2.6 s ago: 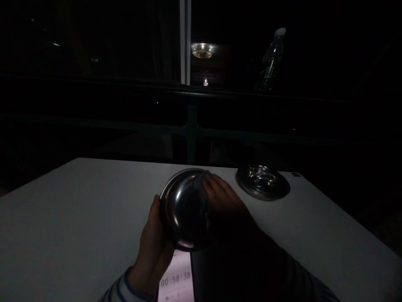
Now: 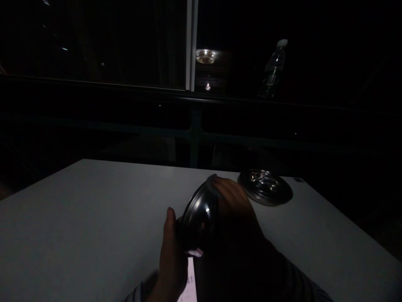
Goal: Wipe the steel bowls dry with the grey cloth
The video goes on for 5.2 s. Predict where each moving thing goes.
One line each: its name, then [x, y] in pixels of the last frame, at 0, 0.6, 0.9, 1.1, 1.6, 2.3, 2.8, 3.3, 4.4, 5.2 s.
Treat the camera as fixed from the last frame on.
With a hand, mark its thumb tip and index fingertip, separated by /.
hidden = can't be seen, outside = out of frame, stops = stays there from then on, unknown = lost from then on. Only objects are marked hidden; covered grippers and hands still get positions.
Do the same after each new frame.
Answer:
steel bowl: [203, 216] [202, 206] [205, 211] [206, 213] [198, 206] [190, 197] [202, 204] [206, 217] [204, 216] [205, 219]
grey cloth: [212, 185] [187, 214] [198, 196] [201, 192] [186, 216] [210, 215] [193, 210] [214, 183] [227, 181] [227, 184]
left hand: [175, 210]/[192, 224] [171, 203]/[184, 218] [177, 209]/[188, 223] [178, 208]/[193, 217] [177, 201]/[185, 202] [164, 197]/[174, 183] [177, 206]/[187, 206] [182, 205]/[188, 229] [177, 200]/[189, 206] [180, 200]/[192, 201]
right hand: [213, 206]/[208, 189] [178, 252]/[172, 229] [197, 223]/[192, 204] [198, 216]/[194, 197] [184, 250]/[174, 226] [201, 232]/[188, 224] [185, 246]/[175, 223] [220, 205]/[211, 185] [237, 194]/[222, 175] [237, 197]/[221, 176]

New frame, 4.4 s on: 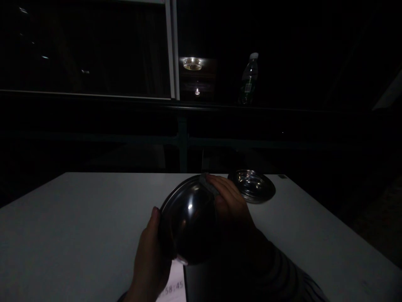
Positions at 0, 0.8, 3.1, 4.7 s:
steel bowl: [190, 220] [191, 223] [173, 206] [173, 204]
grey cloth: [209, 185] [209, 187] [187, 212] [203, 201]
left hand: [163, 207]/[176, 212] [166, 207]/[178, 207] [150, 209]/[156, 196] [148, 209]/[150, 202]
right hand: [218, 196]/[204, 179] [217, 198]/[203, 180] [181, 239]/[173, 222] [187, 221]/[189, 205]

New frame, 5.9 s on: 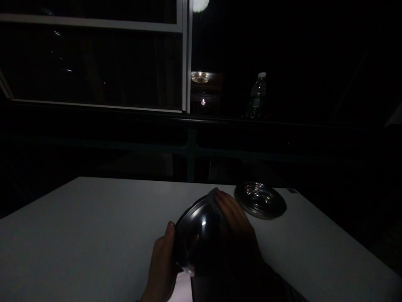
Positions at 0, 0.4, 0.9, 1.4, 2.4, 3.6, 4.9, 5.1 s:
steel bowl: hidden [200, 230] [198, 234] [199, 224] hidden [189, 227] [182, 216] [186, 220]
grey cloth: [215, 201] [204, 209] [213, 202] [185, 233] [208, 201] [207, 206] [197, 220] [190, 230]
right hand: [218, 222]/[212, 198] [206, 239]/[198, 214] [203, 230]/[199, 209] [187, 248]/[179, 234] [205, 231]/[196, 212] [197, 238]/[190, 220] [197, 245]/[188, 231] [184, 261]/[174, 246]

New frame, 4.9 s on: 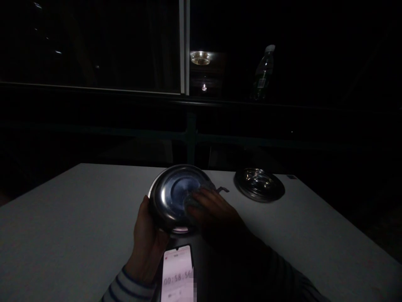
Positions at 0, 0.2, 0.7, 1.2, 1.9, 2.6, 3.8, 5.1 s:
steel bowl: [182, 199] [186, 202] [201, 211] [183, 198] [191, 205] [199, 205] [212, 202] [214, 208]
grey cloth: [196, 201] [189, 211] [210, 184] [191, 211] [211, 197] [248, 205] [276, 230] [262, 236]
left hand: [156, 195]/[166, 189] [160, 198]/[172, 195] [180, 201]/[189, 209] [156, 196]/[167, 189] [165, 196]/[175, 192] [173, 192]/[176, 190] [222, 205]/[213, 209] [223, 228]/[218, 229]
right hand: [196, 224]/[187, 211] [184, 237]/[174, 224] [215, 193]/[205, 181] [186, 245]/[176, 236] [211, 219]/[203, 204] [253, 213]/[242, 191] [288, 217]/[275, 211] [265, 249]/[261, 224]

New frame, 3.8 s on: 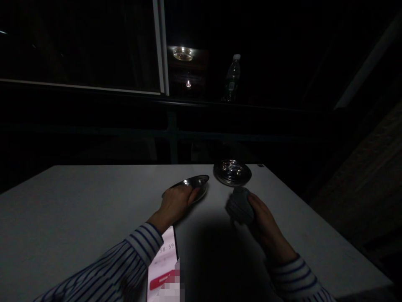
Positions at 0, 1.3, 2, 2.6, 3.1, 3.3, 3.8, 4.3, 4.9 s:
grey cloth: [240, 206] [232, 213] [220, 195] [191, 190] [190, 168] [190, 174] [199, 175] [186, 176] [192, 177]
left hand: [198, 191]/[193, 195] [198, 207]/[195, 210] [208, 192]/[211, 190] [189, 173]/[191, 172] [179, 149]/[185, 159] [181, 151]/[185, 164] [179, 174]/[182, 152] [180, 159]/[183, 162] [181, 171]/[182, 156]
right hand: [247, 194]/[241, 192] [234, 222]/[232, 204] [213, 217]/[209, 197] [206, 189]/[195, 177] [189, 182]/[189, 159] [201, 162]/[195, 160] [206, 157]/[203, 159] [193, 187]/[190, 165] [203, 162]/[199, 164]

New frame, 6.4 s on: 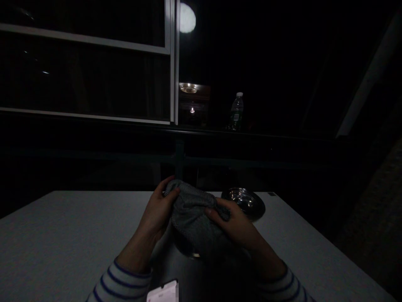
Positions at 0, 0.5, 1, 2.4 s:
steel bowl: [193, 243] [193, 243] [193, 243] [198, 227]
grey cloth: [198, 218] [209, 213] [198, 216] hidden
left hand: [182, 188]/[177, 177] [209, 206]/[204, 185] [191, 186]/[208, 193] [179, 230]/[175, 217]
right hand: [203, 209]/[198, 210] [216, 195]/[210, 194] [198, 226]/[199, 188] unknown

